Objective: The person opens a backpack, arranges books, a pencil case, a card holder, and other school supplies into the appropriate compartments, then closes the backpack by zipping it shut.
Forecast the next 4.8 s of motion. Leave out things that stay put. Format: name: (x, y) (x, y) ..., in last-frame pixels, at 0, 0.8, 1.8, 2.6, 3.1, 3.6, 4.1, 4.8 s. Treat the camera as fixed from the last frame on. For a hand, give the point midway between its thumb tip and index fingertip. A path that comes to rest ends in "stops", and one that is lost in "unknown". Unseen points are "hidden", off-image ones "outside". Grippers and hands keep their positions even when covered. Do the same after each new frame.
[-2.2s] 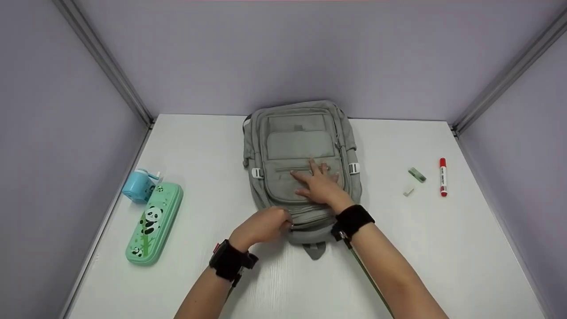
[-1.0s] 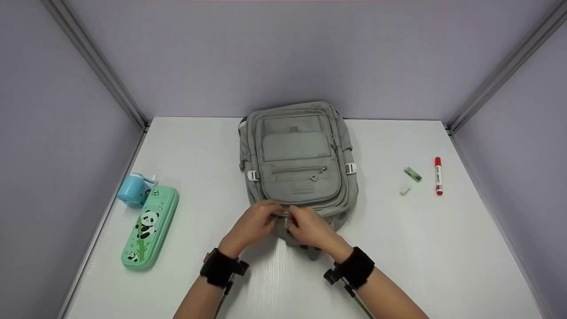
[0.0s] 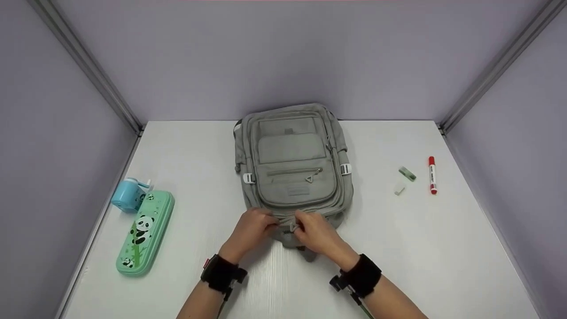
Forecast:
left hand: (277, 227) (273, 226) (311, 219) (309, 228) (308, 233) stops
right hand: (298, 228) (327, 220) (325, 221) (345, 213) (354, 196) (355, 179) (354, 171) (339, 156)

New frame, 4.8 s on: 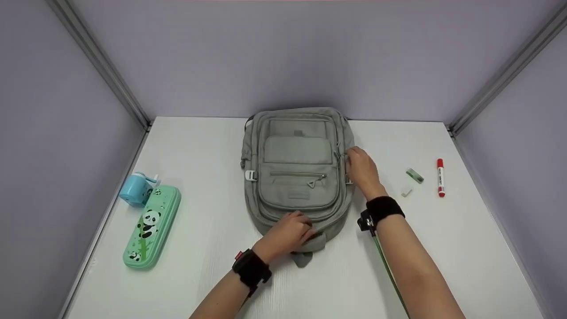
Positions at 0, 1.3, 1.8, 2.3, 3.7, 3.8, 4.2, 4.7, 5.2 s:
left hand: (312, 233) (305, 221) stops
right hand: (346, 156) (337, 160) (336, 157) (338, 163) (344, 162) (345, 164) (348, 172) stops

